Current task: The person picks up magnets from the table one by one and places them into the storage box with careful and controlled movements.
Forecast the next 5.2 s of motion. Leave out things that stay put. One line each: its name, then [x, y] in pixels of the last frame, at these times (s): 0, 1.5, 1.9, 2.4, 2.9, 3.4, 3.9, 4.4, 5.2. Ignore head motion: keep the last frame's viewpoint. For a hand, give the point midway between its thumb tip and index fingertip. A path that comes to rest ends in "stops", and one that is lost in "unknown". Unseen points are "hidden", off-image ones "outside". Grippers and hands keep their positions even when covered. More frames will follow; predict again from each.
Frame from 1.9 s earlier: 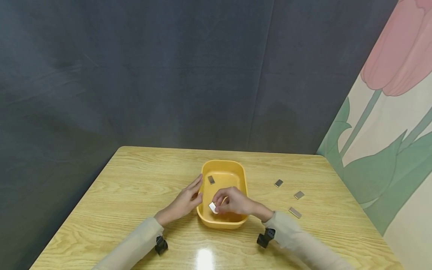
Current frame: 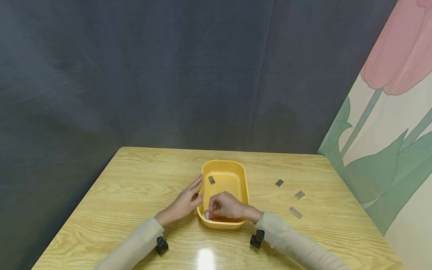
right hand: [215, 215] [220, 212] [223, 210] [227, 207] [231, 201] [234, 198] [240, 197] [246, 196] [257, 197]

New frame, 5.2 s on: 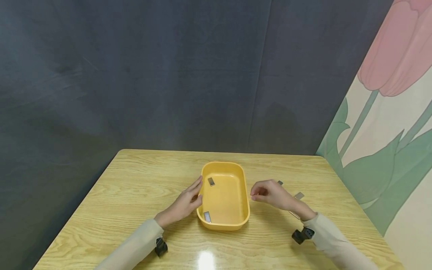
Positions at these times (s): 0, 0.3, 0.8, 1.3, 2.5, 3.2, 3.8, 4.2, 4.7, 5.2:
silver rectangular magnet: [294, 215] [294, 215] [294, 215] [294, 215] [294, 215] [294, 214] [294, 214] [292, 212] [291, 210] [289, 208]
right hand: [256, 198] [261, 199] [268, 200] [275, 199] [294, 212] [296, 214] [296, 214] [295, 214] [292, 210] [290, 209]

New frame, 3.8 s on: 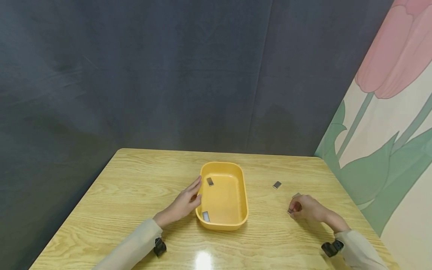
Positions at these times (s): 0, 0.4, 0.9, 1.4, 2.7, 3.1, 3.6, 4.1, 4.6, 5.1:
silver rectangular magnet: [292, 214] [291, 212] [290, 210] [287, 209] [279, 202] [275, 199] [269, 196] [264, 195] [258, 195] [253, 194]
right hand: [295, 215] [294, 214] [291, 210] [289, 209] [282, 201] [279, 199] [274, 197] [268, 198] [262, 196] [255, 191]

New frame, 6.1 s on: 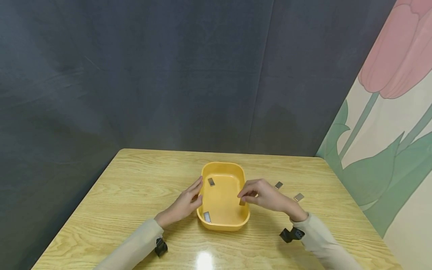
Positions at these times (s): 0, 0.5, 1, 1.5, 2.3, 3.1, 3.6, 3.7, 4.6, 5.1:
silver rectangular magnet: [242, 201] [238, 208] [236, 212] [235, 214] stops
right hand: [244, 200] [241, 205] [239, 210] [238, 213] [239, 210] [238, 210] [240, 212] [240, 212] [238, 210] [236, 210]

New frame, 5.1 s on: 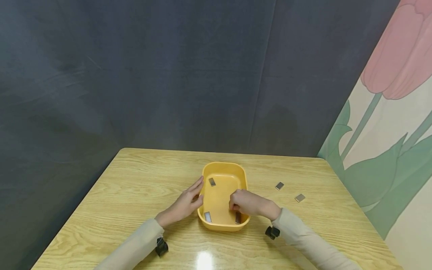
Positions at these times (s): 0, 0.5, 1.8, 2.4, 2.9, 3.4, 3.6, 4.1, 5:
right hand: [237, 210] [235, 211] [239, 205] [240, 202] [241, 201] [242, 199] [243, 199] [246, 198] [250, 196]

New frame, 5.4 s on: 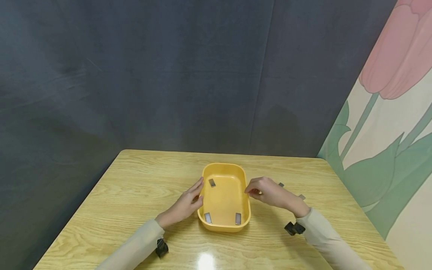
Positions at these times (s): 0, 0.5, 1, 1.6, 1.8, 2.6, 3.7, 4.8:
right hand: [252, 195] [257, 194] [263, 193] [271, 193] [275, 193] [286, 192] [298, 197] [300, 200]

